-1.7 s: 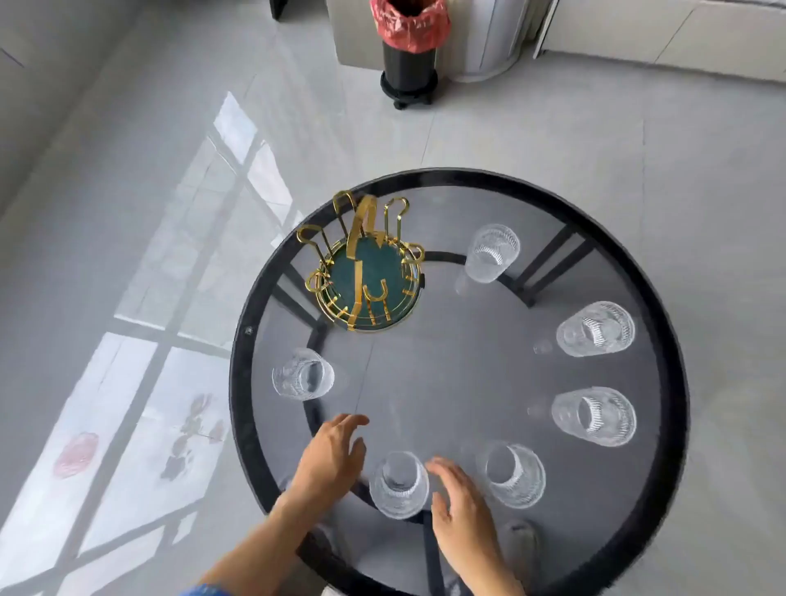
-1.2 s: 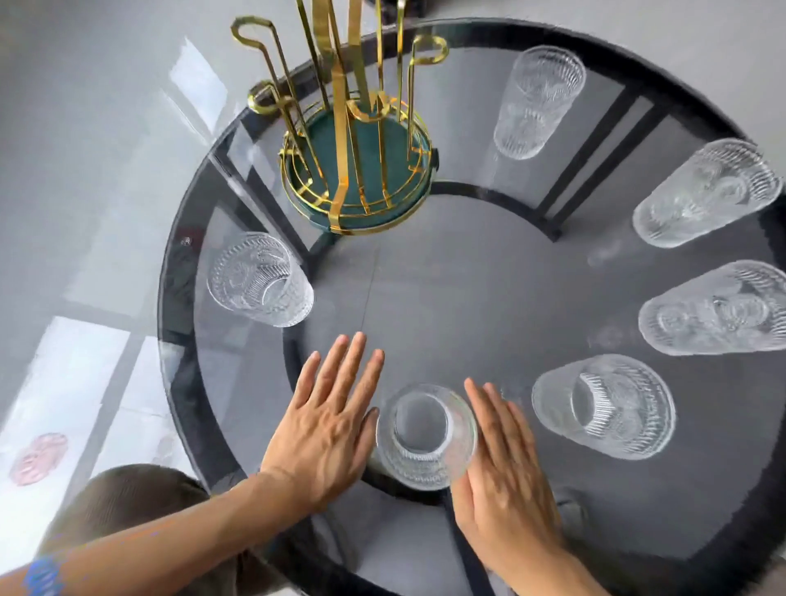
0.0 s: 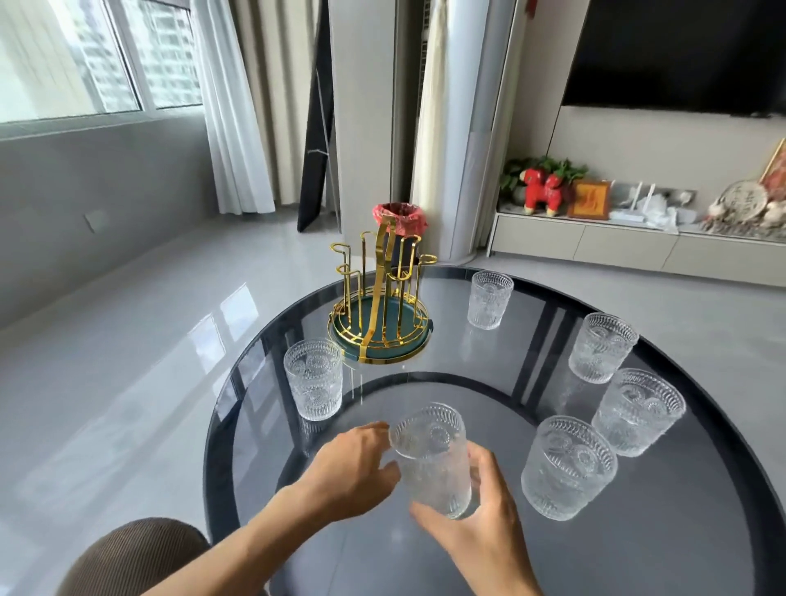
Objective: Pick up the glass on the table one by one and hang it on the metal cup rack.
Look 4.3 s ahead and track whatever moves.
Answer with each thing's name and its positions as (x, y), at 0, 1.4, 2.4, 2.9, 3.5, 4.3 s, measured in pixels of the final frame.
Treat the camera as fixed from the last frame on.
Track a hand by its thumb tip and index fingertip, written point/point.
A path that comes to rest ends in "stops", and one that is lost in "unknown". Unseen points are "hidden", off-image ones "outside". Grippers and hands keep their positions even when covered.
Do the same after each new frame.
clear ribbed glass: (432, 460) (392, 303) (399, 298) stops
clear ribbed glass: (314, 380) (314, 380) (399, 338) (452, 232) (434, 280) (432, 279)
left hand: (398, 448)/(398, 441) (363, 264)/(381, 219) (420, 354)/(414, 298) (371, 237)/(384, 230) (374, 237)/(388, 223) (439, 407)/(438, 368)
right hand: (410, 505)/(447, 443) (381, 291)/(387, 266) (417, 294)/(383, 316) (440, 221)/(460, 199) (420, 286)/(423, 257) (504, 449)/(508, 399)

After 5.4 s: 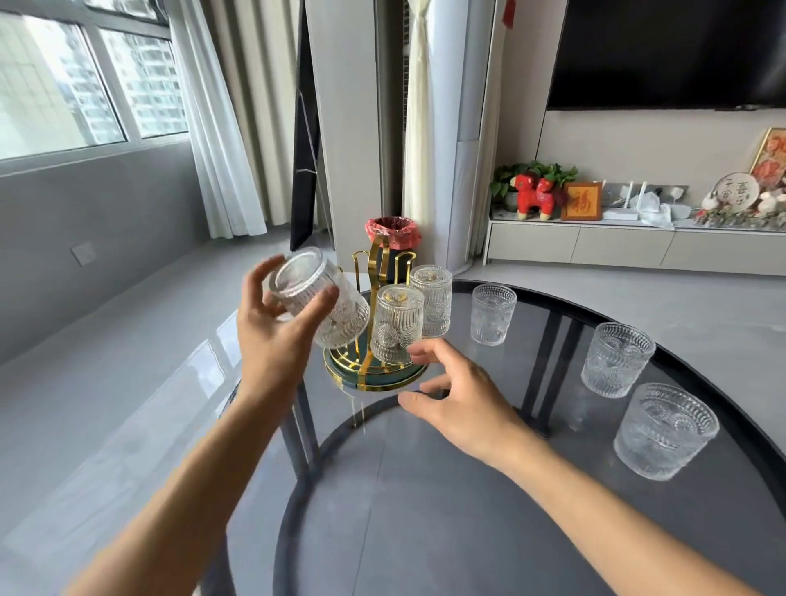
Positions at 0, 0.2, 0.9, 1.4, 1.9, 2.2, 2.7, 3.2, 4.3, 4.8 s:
clear ribbed glass: (319, 297) (326, 285) (338, 320) stops
clear ribbed glass: (663, 430) (663, 430) (663, 430) (663, 430) (627, 444) (493, 401) (315, 255) (323, 246) (331, 279) (331, 279)
left hand: (337, 294)/(297, 261) (350, 293)/(318, 253) (354, 326)/(330, 291) (503, 471)/(491, 423) (498, 484)/(491, 449) (458, 395)/(451, 397) (304, 230)/(307, 242) (342, 245)/(314, 218) (447, 319)/(449, 276) (519, 429)/(503, 388)
right hand: (399, 393)/(402, 352) (401, 395)/(397, 364) (429, 467)/(420, 442) (574, 431)/(569, 406) (601, 441)/(636, 396) (488, 412)/(509, 373) (388, 272)/(389, 264) (372, 241)/(369, 229) (484, 339)/(479, 327) (610, 400)/(634, 387)

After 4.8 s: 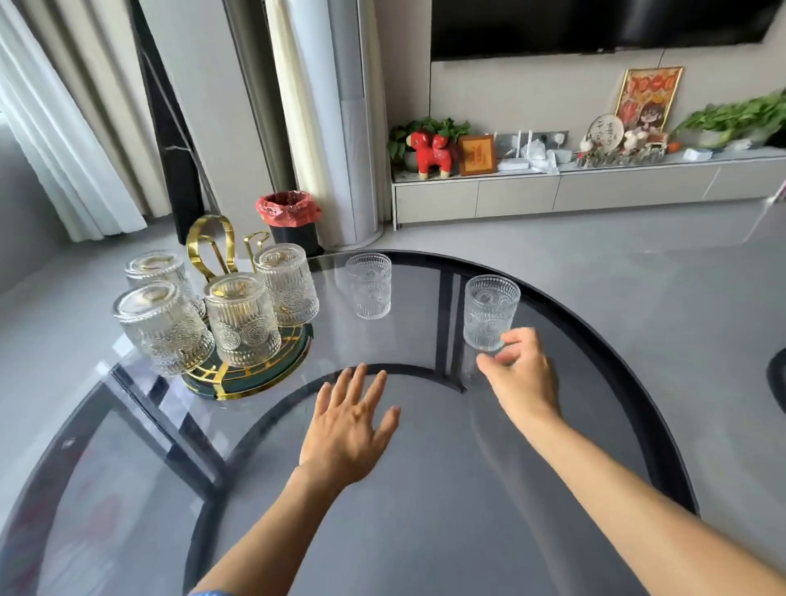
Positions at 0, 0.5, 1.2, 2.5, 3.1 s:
clear ribbed glass: (490, 312) (485, 313) (325, 170) (246, 252) (249, 248)
left hand: (394, 407)/(380, 366) (395, 402)/(379, 367) (184, 237)/(197, 233) (143, 248)/(195, 233) (164, 261)/(194, 234)
right hand: (480, 357)/(502, 339) (461, 336)/(486, 309) (304, 176)/(349, 151) (251, 262)/(247, 235) (250, 231)/(253, 225)

